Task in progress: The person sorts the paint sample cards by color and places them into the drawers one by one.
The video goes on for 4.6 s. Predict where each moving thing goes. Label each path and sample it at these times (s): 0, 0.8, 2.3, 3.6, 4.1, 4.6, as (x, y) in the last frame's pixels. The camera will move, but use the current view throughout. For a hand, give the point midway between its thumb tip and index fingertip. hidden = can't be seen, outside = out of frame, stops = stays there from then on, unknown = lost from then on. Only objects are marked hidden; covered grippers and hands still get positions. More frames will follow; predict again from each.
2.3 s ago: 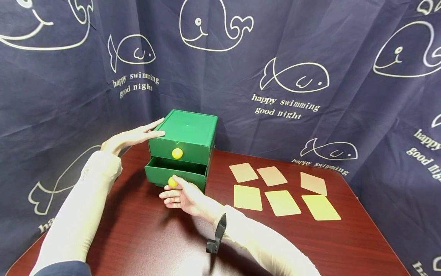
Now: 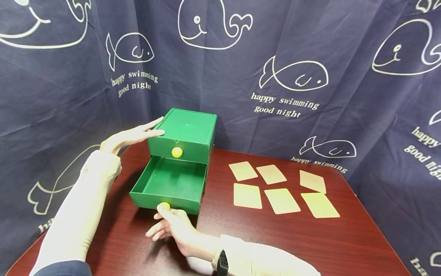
yellow paint sample card: (247, 195) (247, 195) (243, 196) hidden (176, 180) (179, 186)
right hand: (157, 213) (237, 197) (245, 195) unknown

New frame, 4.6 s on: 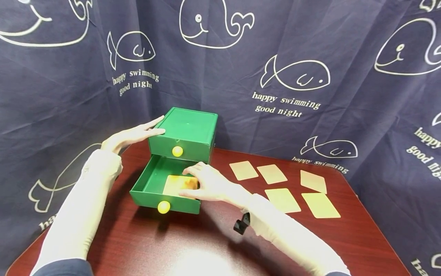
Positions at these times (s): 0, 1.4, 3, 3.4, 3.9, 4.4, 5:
yellow paint sample card: (283, 200) (279, 199) hidden (189, 179) (176, 177) (182, 187) (182, 187)
right hand: (187, 185) (284, 198) unknown

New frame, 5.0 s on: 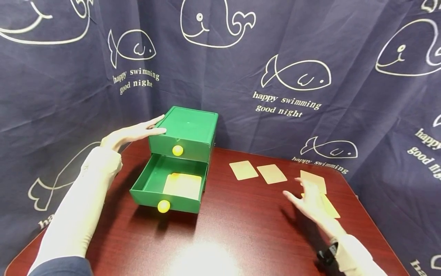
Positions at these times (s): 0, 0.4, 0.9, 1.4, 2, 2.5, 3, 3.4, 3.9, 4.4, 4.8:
yellow paint sample card: (326, 206) (317, 203) (310, 201) (282, 188) (255, 181) (233, 180) (197, 177) (177, 176) (175, 183) (180, 177) (180, 177)
right hand: (294, 185) (321, 202) (317, 199) (290, 183) (260, 178) unknown

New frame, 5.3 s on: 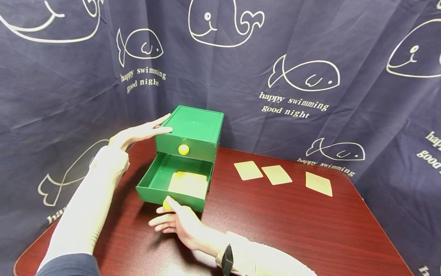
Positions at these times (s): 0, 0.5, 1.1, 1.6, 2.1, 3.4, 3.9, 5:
green middle drawer with yellow knob: (170, 197) (171, 195) (173, 192) (176, 187) (177, 182) (182, 171) (184, 166) (185, 165)
right hand: (163, 205) (164, 204) (166, 201) (168, 197) (169, 195) (176, 181) (179, 175) (182, 189)

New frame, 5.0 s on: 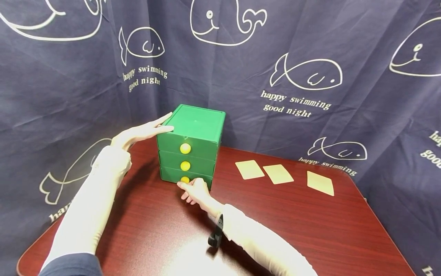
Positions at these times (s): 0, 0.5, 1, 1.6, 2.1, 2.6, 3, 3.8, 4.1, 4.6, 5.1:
green bottom drawer with yellow knob: (186, 178) (186, 178) (185, 178) (182, 187) (180, 193) (177, 202) (175, 209) (173, 215) stops
right hand: (184, 188) (184, 185) (183, 188) (180, 195) (177, 202) (174, 212) (171, 220) (196, 211) (241, 164) (251, 169) (253, 167)

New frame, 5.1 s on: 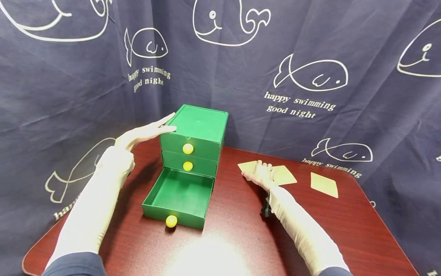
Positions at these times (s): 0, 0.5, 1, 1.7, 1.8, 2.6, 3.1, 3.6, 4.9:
tan paint sample card: (249, 168) (242, 170) (232, 183) (212, 196) (208, 196) (189, 198) (192, 202) stops
tan paint sample card: (283, 175) (283, 175) (283, 175) (283, 175) (283, 175) (283, 175) (283, 175) (279, 175) (257, 179)
right hand: (255, 170) (249, 172) (239, 185) (219, 200) (215, 200) (197, 194) (260, 170) (284, 174) (265, 179)

